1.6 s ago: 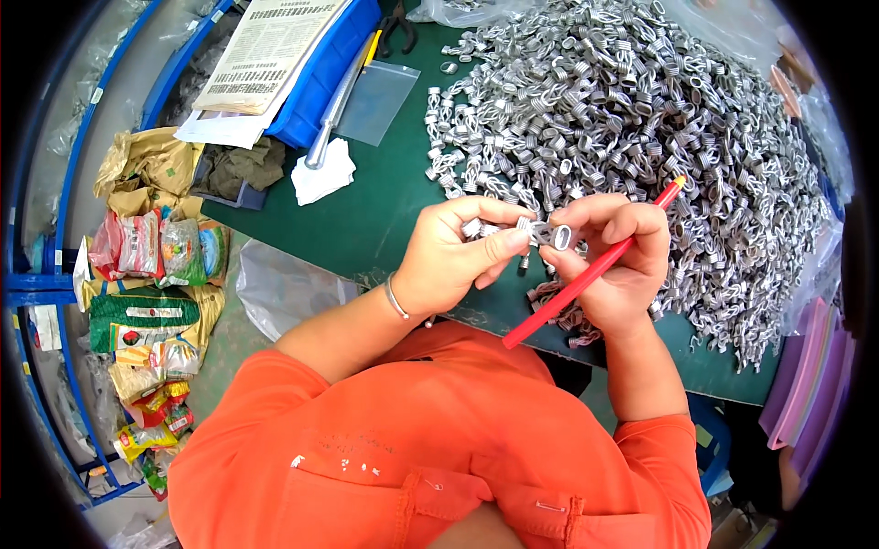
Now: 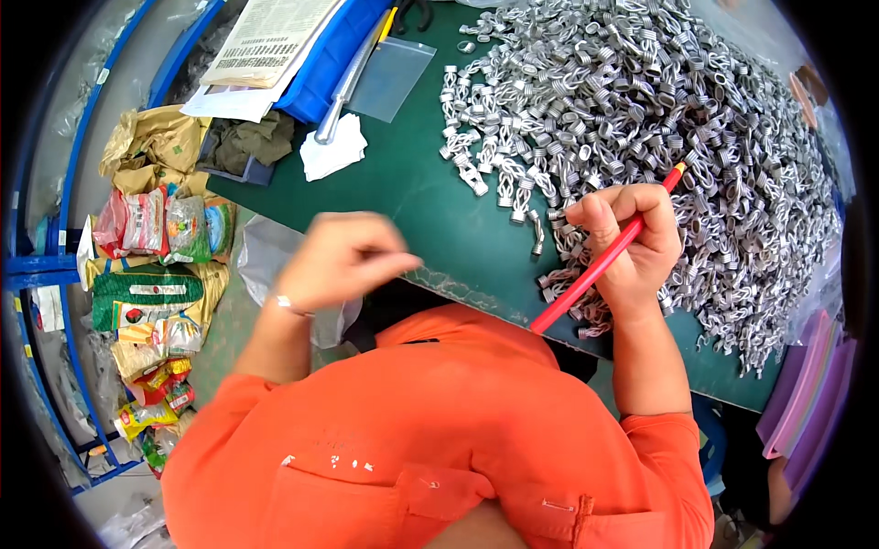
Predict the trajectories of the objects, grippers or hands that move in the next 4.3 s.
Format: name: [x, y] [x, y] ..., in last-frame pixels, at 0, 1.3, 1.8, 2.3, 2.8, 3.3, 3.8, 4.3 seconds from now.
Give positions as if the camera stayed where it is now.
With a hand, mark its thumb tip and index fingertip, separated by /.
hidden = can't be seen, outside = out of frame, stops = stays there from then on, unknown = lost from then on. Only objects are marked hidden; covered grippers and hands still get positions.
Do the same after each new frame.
red pencil with yellow tip: [608, 253] [601, 227] [596, 244] [607, 262] [605, 243] [615, 246] [588, 242] [607, 253]
silver knot-shaped metal clasp: hidden [536, 202] [544, 212] [547, 223] [548, 207] hidden hidden hidden
silver knot-shaped metal clasp: hidden hidden hidden hidden hidden [541, 220] [541, 190] [555, 206]
left hand: [393, 270]/[396, 247] [516, 201]/[525, 186] [518, 217]/[528, 187] [529, 221]/[543, 211] [520, 229]/[522, 210] [532, 235]/[540, 215] [505, 172]/[519, 182] [523, 201]/[538, 190]
right hand: [583, 199]/[613, 215] [585, 191]/[597, 196] [564, 218]/[592, 219] [548, 239]/[609, 242] [576, 210]/[610, 213] [607, 196]/[628, 203] [575, 203]/[580, 192] [565, 222]/[616, 221]

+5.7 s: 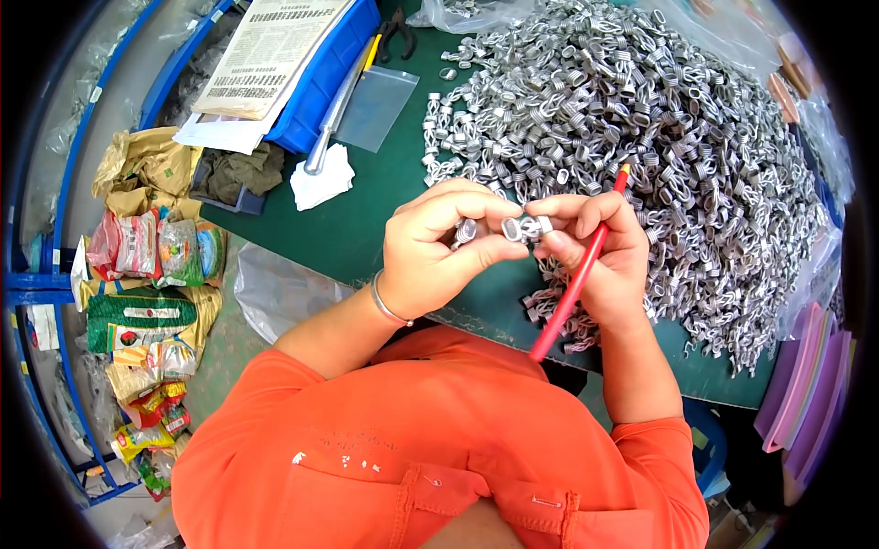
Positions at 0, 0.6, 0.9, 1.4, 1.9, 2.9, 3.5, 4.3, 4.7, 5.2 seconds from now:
red pencil with yellow tip: [585, 266] [584, 271] [618, 282] [833, 304] [586, 244] [554, 269] [594, 287] [551, 285] [557, 280] [575, 307]
silver knot-shaped metal clasp: [526, 228] [536, 234] [575, 236] hidden hidden hidden hidden hidden hidden hidden
silver knot-shaped metal clasp: hidden hidden hidden hidden [516, 210] [437, 224] [447, 220] [441, 228] [442, 228] hidden
silver knot-shaped metal clasp: hidden hidden hidden hidden hidden [503, 229] [487, 235] [502, 227] [512, 223] [417, 246]
left hand: [518, 242]/[512, 216] [519, 239]/[523, 230] [506, 226]/[512, 203] [502, 219]/[506, 202] [475, 196]/[496, 193] [478, 224]/[483, 209] [472, 210]/[491, 208] [489, 231]/[496, 211] [483, 230]/[497, 212] [446, 202]/[457, 197]
right hand: [556, 232]/[582, 228] [541, 248]/[590, 236] [577, 248]/[634, 254] [835, 298]/[836, 311] [583, 207]/[597, 200] [512, 248]/[540, 250] [546, 262]/[562, 215] [511, 243]/[509, 234] [519, 246]/[559, 229] [540, 247]/[567, 240]

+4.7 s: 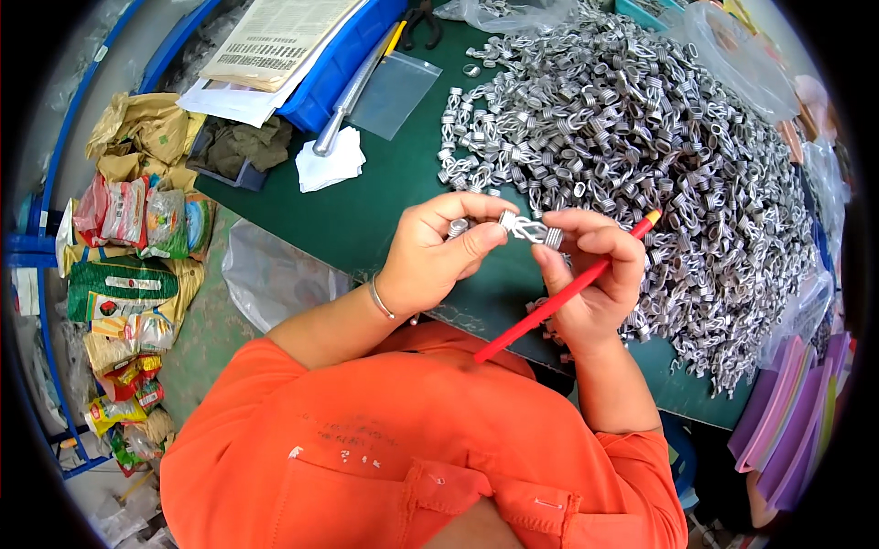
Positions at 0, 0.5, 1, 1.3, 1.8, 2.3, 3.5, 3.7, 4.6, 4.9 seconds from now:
red pencil with yellow tip: [569, 291] [585, 319] [568, 285] [569, 296] [559, 293] [564, 302] [556, 279] [559, 285] [533, 290] [543, 278]
silver knot-shaped metal clasp: [530, 229] [429, 241] hidden hidden hidden hidden hidden hidden hidden hidden
silver knot-shaped metal clasp: hidden [491, 211] [485, 212] [512, 234] [522, 248] hidden hidden hidden hidden hidden
bunch of silver metal clasps: hidden hidden hidden [447, 236] [459, 241] [283, 285] hidden hidden hidden hidden
left hand: [501, 233]/[515, 217] [464, 201]/[474, 196] [477, 216]/[477, 199] [491, 241]/[494, 212] [503, 251]/[505, 233] [302, 298]/[300, 290] [494, 251]/[503, 220] [492, 243]/[499, 218] [482, 213]/[491, 184] [485, 221]/[491, 195]
right hand: [534, 253]/[578, 241] [557, 257]/[585, 254] [556, 225]/[569, 222] [542, 234]/[549, 225] [523, 262]/[571, 253] [546, 244]/[575, 247] [542, 238]/[566, 235] [540, 247]/[583, 235] [511, 250]/[544, 250] [524, 243]/[552, 249]

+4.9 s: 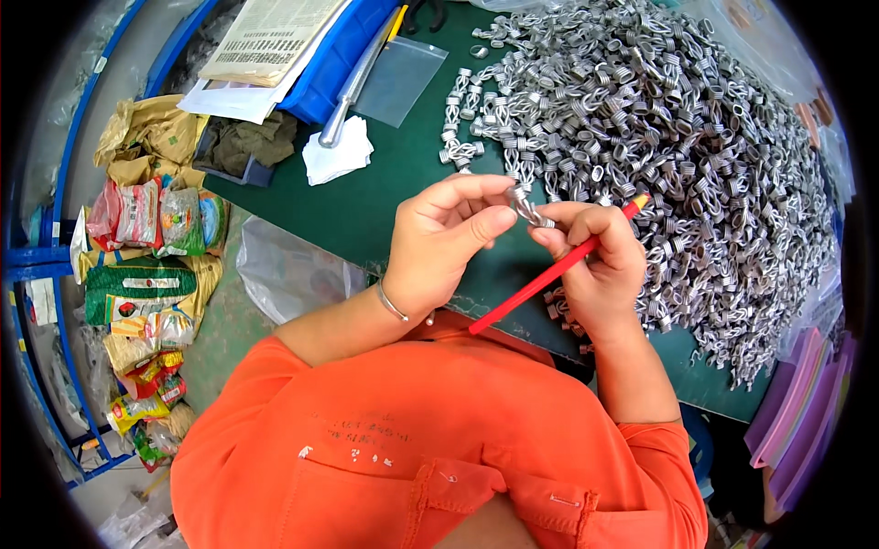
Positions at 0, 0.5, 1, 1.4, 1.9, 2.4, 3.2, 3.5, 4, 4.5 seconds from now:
red pencil with yellow tip: [560, 268] [572, 268] [568, 283] [559, 262] [561, 272] [564, 279] [554, 267] [565, 276] [581, 285] [577, 309]
silver knot-shaped metal clasp: [529, 209] [530, 215] [481, 185] [459, 213] [465, 219] hidden hidden hidden hidden hidden
silver knot-shaped metal clasp: [463, 151] [463, 151] [461, 151] [460, 184] [532, 225] [533, 231] [464, 200] [469, 210] [474, 216] hidden
silver knot-shaped metal clasp: hidden hidden hidden hidden hidden [480, 179] [513, 204] [534, 218] [547, 221] [456, 216]
left hand: [498, 210]/[503, 182] [495, 217]/[499, 198] [469, 171]/[458, 151] [476, 192]/[469, 183] [519, 238]/[515, 213] [509, 228]/[523, 216] [497, 207]/[489, 190] [513, 230]/[505, 200] [521, 233]/[529, 206] [322, 261]/[334, 268]
right hand: [540, 231]/[569, 237] [545, 235]/[585, 240] [549, 233]/[581, 243] [556, 219]/[569, 221] [551, 236]/[579, 234] [542, 251]/[593, 239] [556, 214]/[575, 215] [552, 234]/[580, 234] [556, 249]/[605, 239] [556, 253]/[587, 246]

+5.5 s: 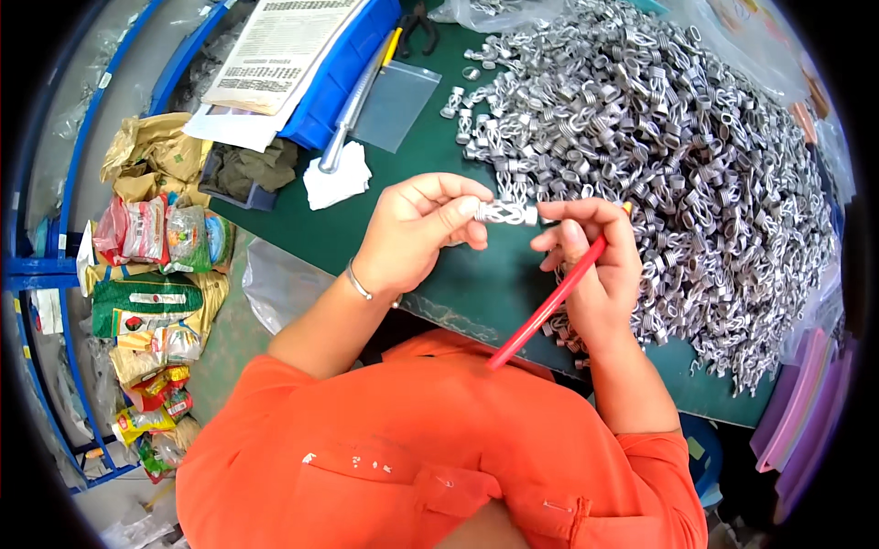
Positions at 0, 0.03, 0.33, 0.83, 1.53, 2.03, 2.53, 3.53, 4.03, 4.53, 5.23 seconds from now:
red pencil with yellow tip: [562, 290] [562, 294] [557, 290] [554, 308] [576, 281] [561, 292] [581, 322] [566, 299] [559, 304] [571, 309] [562, 298]
silver knot-shaped metal clasp: [507, 213] [513, 222] [526, 240] [508, 257] [491, 243] [479, 233] hidden hidden hidden hidden hidden
silver knot-shaped metal clasp: hidden hidden hidden hidden [526, 215] [535, 237] [473, 233] hidden hidden hidden hidden
silver knot-shaped metal clasp: hidden hidden hidden hidden hidden hidden hidden [535, 233] [536, 246] [514, 238] [480, 226]
silver knot-shaped metal clasp: hidden hidden hidden hidden hidden hidden hidden hidden hidden [534, 172] [543, 223]
left hand: [470, 196]/[482, 190] [477, 206]/[488, 199] [510, 251]/[514, 215] [506, 228]/[526, 229] [502, 192]/[509, 199] [524, 250]/[526, 213] [495, 196]/[514, 200] [509, 217]/[517, 201] [520, 224]/[543, 226] [528, 180]/[531, 159] [530, 240]/[537, 215]
right hand: [569, 227]/[568, 215] [564, 227]/[563, 216] [549, 251]/[568, 233] [526, 274]/[567, 269] [584, 226]/[599, 221] [547, 256]/[578, 251] [562, 257]/[598, 255] [557, 240]/[564, 232] [539, 265]/[582, 260] [569, 244]/[598, 248] [562, 239]/[575, 232]

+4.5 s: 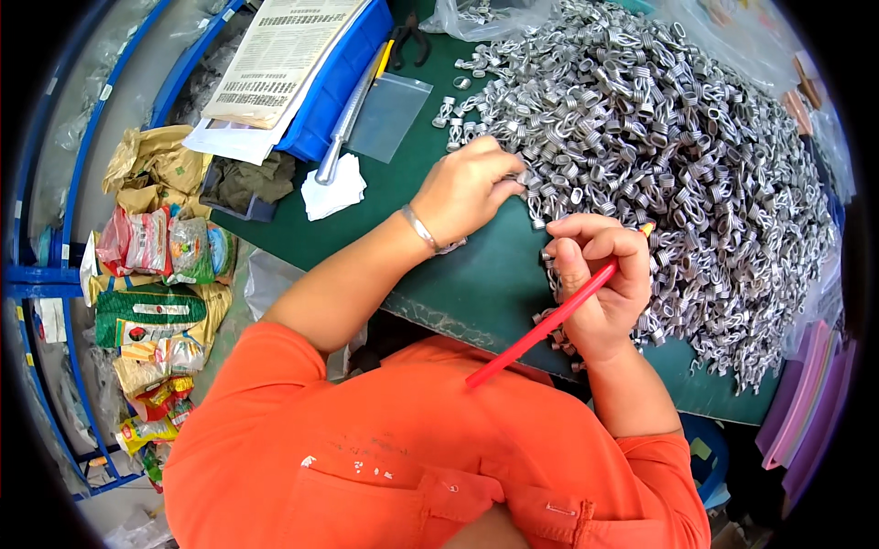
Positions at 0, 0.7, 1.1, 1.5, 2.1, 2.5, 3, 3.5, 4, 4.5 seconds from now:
red pencil with yellow tip: [562, 312] [554, 301] [554, 289] [577, 304] [572, 273] [549, 286] [537, 303] [570, 295] [534, 259] [525, 277]
silver knot-shaped metal clasp: [504, 243] [470, 233] hidden hidden hidden hidden hidden hidden hidden hidden
silver knot-shaped metal clasp: [525, 178] [531, 228] [540, 236] [491, 189] [472, 240] [452, 238] [323, 306] hidden hidden hidden
silver knot-shaped metal clasp: hidden hidden hidden hidden [531, 206] [528, 220] [446, 244] stops
silver knot-shaped metal clasp: hidden hidden hidden hidden hidden hidden hidden hidden [484, 197] [493, 216]
left hand: [519, 186]/[521, 166] [519, 245]/[525, 220] [511, 228]/[529, 217] [521, 194]/[513, 188] [500, 186]/[514, 195] [501, 232]/[505, 201] [340, 278]/[349, 278] [425, 227]/[422, 214] [454, 187]/[467, 186] [476, 221]/[473, 187]
right hand: [558, 247]/[586, 251] [551, 243]/[564, 235] [547, 253]/[591, 242] [575, 238]/[603, 238] [579, 209]/[593, 199] [533, 241]/[567, 217] [533, 217]/[555, 210] [566, 211]/[580, 213] [535, 202]/[540, 188] [516, 233]/[541, 216]

